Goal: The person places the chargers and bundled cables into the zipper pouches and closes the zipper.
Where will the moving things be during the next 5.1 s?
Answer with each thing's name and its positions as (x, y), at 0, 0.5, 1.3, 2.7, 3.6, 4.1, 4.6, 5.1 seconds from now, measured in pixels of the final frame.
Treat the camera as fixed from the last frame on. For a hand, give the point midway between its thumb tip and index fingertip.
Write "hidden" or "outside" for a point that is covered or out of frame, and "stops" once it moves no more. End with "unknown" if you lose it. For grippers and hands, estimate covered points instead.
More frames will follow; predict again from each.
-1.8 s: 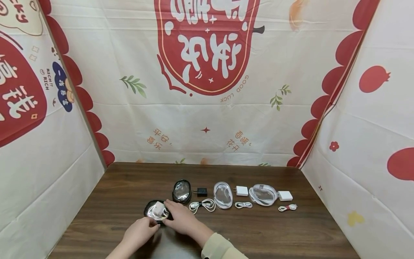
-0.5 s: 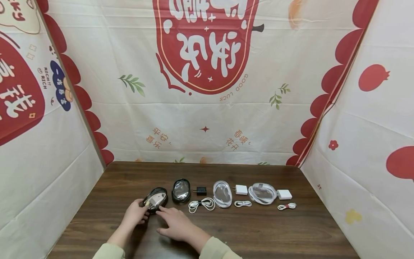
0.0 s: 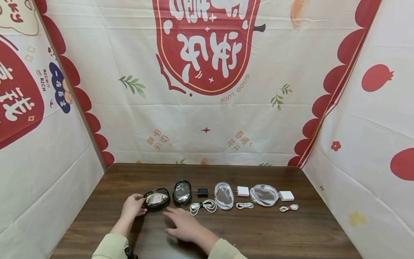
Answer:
black zipper pouch with clear window: (157, 199) (155, 194) (156, 190) stops
black zipper pouch with clear window: (182, 193) (182, 193) (182, 193) (183, 192) (181, 193) (181, 199) (178, 206) (174, 212)
left hand: (150, 198) (149, 192) (149, 186) (189, 196) (183, 195) (180, 201) (176, 207) (169, 209)
right hand: (171, 221) (187, 222) (218, 221) (212, 209) (205, 209) (198, 211) (191, 216) (187, 223)

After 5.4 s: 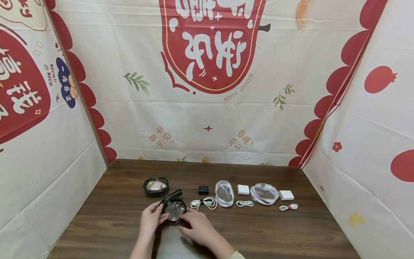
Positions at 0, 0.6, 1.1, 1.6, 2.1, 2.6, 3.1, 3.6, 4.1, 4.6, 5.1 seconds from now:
black zipper pouch with clear window: (174, 209) (175, 212) (175, 212) (175, 212) (174, 212) (174, 213) (180, 215) (188, 217) stops
bundled white cable with black tie: (204, 204) (204, 204) (204, 204) (202, 204) (200, 207) (201, 209) (204, 208) (194, 217) (191, 220) stops
left hand: (168, 204) (170, 204) (170, 205) (170, 206) (169, 206) (170, 205) (176, 207) (185, 210) stops
right hand: (185, 222) (188, 224) (213, 206) (214, 203) (215, 207) (215, 206) (217, 206) (208, 215) (205, 217) stops

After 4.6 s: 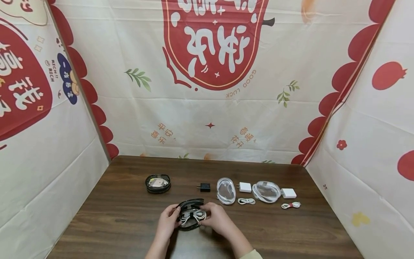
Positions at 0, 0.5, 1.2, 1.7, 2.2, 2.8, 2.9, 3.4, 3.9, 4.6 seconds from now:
black zipper pouch with clear window: (190, 215) (190, 215) (190, 215) (190, 215) (189, 215) (189, 215) (189, 214) (187, 211) (186, 208) (186, 206)
bundled white cable with black tie: (193, 217) (192, 217) (191, 216) (190, 216) (189, 216) (189, 216) (189, 215) (187, 213) (186, 210) (186, 209)
left hand: (187, 207) (187, 207) (187, 207) (187, 208) (187, 208) (186, 207) (186, 207) (183, 202) (183, 198) (182, 197)
right hand: (206, 216) (207, 217) (207, 215) (205, 215) (204, 220) (206, 218) (206, 214) (213, 196) (212, 186) (212, 190)

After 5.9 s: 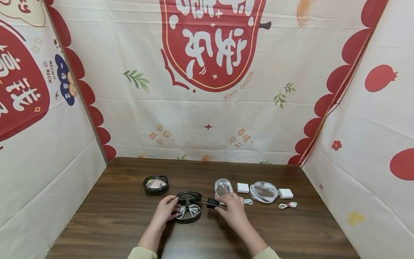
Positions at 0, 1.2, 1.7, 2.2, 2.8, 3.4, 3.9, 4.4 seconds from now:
black zipper pouch with clear window: (188, 208) (198, 212) (198, 213) (197, 214) stops
bundled white cable with black tie: (188, 211) (193, 215) (192, 215) (191, 217) (190, 220) hidden hidden hidden
black charger plug: (212, 204) (201, 216) (201, 216) (201, 217) hidden hidden hidden hidden
left hand: (185, 199) (195, 203) (195, 203) (192, 206) (192, 204) (195, 208) stops
right hand: (221, 204) (210, 217) (216, 211) (216, 209) (200, 215) (201, 223) stops

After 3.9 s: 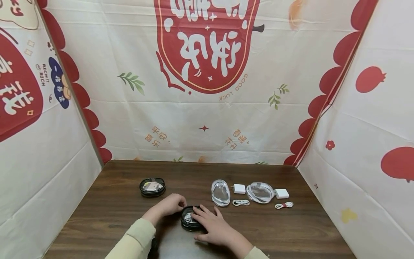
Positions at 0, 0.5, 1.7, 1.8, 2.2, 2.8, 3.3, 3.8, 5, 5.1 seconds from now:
left hand: (190, 209) (190, 210) (185, 222) (185, 223) (185, 224) (188, 213) (188, 215) (187, 217) (190, 224) (188, 222)

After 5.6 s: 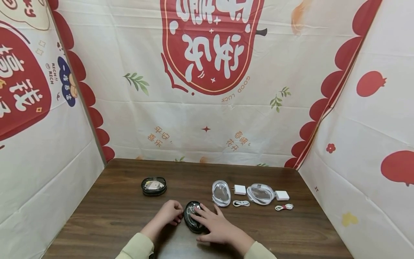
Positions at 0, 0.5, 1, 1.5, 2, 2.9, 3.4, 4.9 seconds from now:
left hand: (190, 212) (189, 209) (188, 212) (189, 219) (190, 225) (191, 213) stops

